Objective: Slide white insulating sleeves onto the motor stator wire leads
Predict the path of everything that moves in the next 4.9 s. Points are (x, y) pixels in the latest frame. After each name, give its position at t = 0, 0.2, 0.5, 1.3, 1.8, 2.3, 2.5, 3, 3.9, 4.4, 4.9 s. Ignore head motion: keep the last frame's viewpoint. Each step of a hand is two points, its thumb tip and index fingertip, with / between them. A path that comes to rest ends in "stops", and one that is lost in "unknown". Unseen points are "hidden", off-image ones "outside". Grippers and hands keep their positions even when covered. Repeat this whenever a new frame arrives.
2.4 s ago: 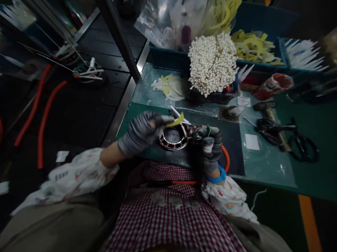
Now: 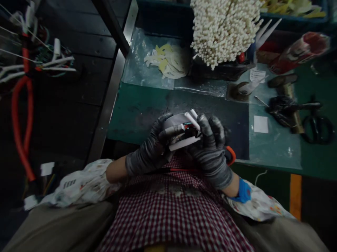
motor stator with orange cable: (183, 132) (181, 129) (181, 130) (190, 127) (187, 123) (178, 116) (175, 117) stops
white cable tie: hidden hidden hidden hidden hidden hidden hidden (224, 115) (197, 133) (188, 139) (188, 134)
left hand: (178, 147)/(183, 127) (176, 148)/(177, 124) (173, 150)/(178, 125) (186, 142)/(194, 119) (184, 136)/(189, 106) (177, 133)/(180, 128) (170, 133)/(178, 126) (172, 133)/(176, 128) (181, 133)/(185, 126) (182, 134)/(181, 129) (182, 135)/(181, 128)
right hand: (182, 140)/(185, 123) (178, 141)/(192, 115) (180, 141)/(192, 116) (190, 140)/(188, 121) (187, 134)/(182, 123) (197, 103)/(194, 100) (198, 65)/(205, 58) (259, 86)/(281, 89) (186, 121)/(179, 114) (186, 117)/(183, 119) (182, 126)/(183, 124)

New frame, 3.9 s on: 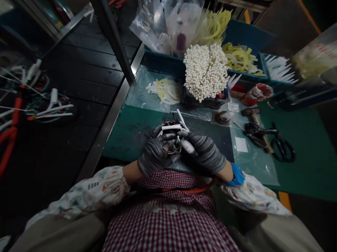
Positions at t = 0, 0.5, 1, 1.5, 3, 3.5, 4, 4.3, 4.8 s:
white cable tie: (191, 152) (184, 158) (183, 153) (180, 150) hidden hidden (190, 145) (191, 146) (192, 132)
right hand: (181, 141)/(176, 135) (182, 138)/(179, 139) (178, 145)/(179, 143) (177, 138)/(178, 137) (180, 154)/(173, 147) (173, 133)/(169, 133) (176, 135)/(171, 125) (185, 134)/(182, 122) (212, 102)/(218, 99)

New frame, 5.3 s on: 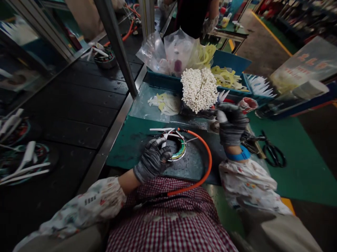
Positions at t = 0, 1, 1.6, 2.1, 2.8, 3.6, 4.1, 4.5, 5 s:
motor stator with orange cable: (172, 146) (174, 145) (173, 146) (172, 146) (168, 147) (173, 152) (178, 155) (179, 157) (185, 152)
white cable tie: (192, 140) (192, 140) (194, 139) (193, 139) (196, 135) (199, 157) (201, 176) (190, 170) hidden
white cable tie: hidden hidden (173, 161) (174, 160) (174, 150) (177, 170) (178, 185) (181, 186) (188, 184)
small white glue bottle: (220, 125) (220, 125) (220, 125) (220, 125) (220, 125) (201, 154) (187, 176) (185, 174) (199, 169)

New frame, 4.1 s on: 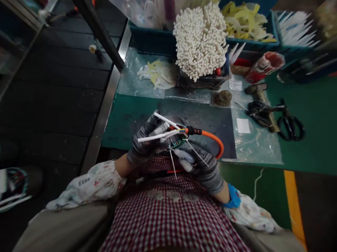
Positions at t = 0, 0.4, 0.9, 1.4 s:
motor stator with orange cable: (173, 134) (173, 136) (181, 130) (185, 123)
white cable tie: (197, 154) (185, 149) hidden hidden
white cable tie: (173, 164) (175, 165) (184, 162) (195, 155)
small white glue bottle: (183, 155) (182, 153) (198, 147) (207, 135)
left hand: (167, 141)/(169, 122) (164, 144)/(167, 127) (186, 133)/(186, 119) (200, 112)/(190, 112)
right hand: (182, 158)/(176, 150) (176, 155)/(173, 150) (193, 148)/(189, 144) (200, 135)/(202, 133)

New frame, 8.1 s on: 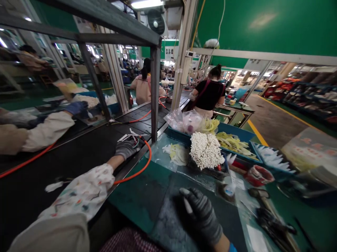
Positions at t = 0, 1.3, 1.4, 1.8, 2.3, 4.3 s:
left hand: (145, 143)/(139, 141) (164, 192)/(168, 204) (167, 191)/(174, 201) (164, 194)/(166, 205) (192, 207)/(198, 181) (169, 151)/(165, 148)
right hand: (187, 198)/(181, 191) (187, 212)/(182, 200) (181, 211)/(178, 198) (181, 210)/(180, 210) (203, 232)/(202, 212) (176, 207)/(173, 196)

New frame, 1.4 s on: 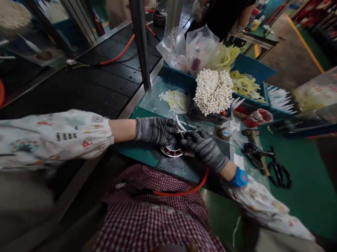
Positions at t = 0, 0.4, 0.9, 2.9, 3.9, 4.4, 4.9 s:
left hand: (167, 137)/(174, 144) (165, 140)/(167, 148) (192, 147)/(198, 126) (166, 99)/(160, 96) (173, 137)/(183, 131) (167, 153)/(178, 152) (161, 129)/(161, 119)
right hand: (181, 150)/(178, 142) (181, 149)/(180, 150) (200, 162)/(201, 150) (178, 149)/(174, 141) (207, 138)/(202, 135) (191, 147)/(189, 143) (164, 148)/(163, 141)

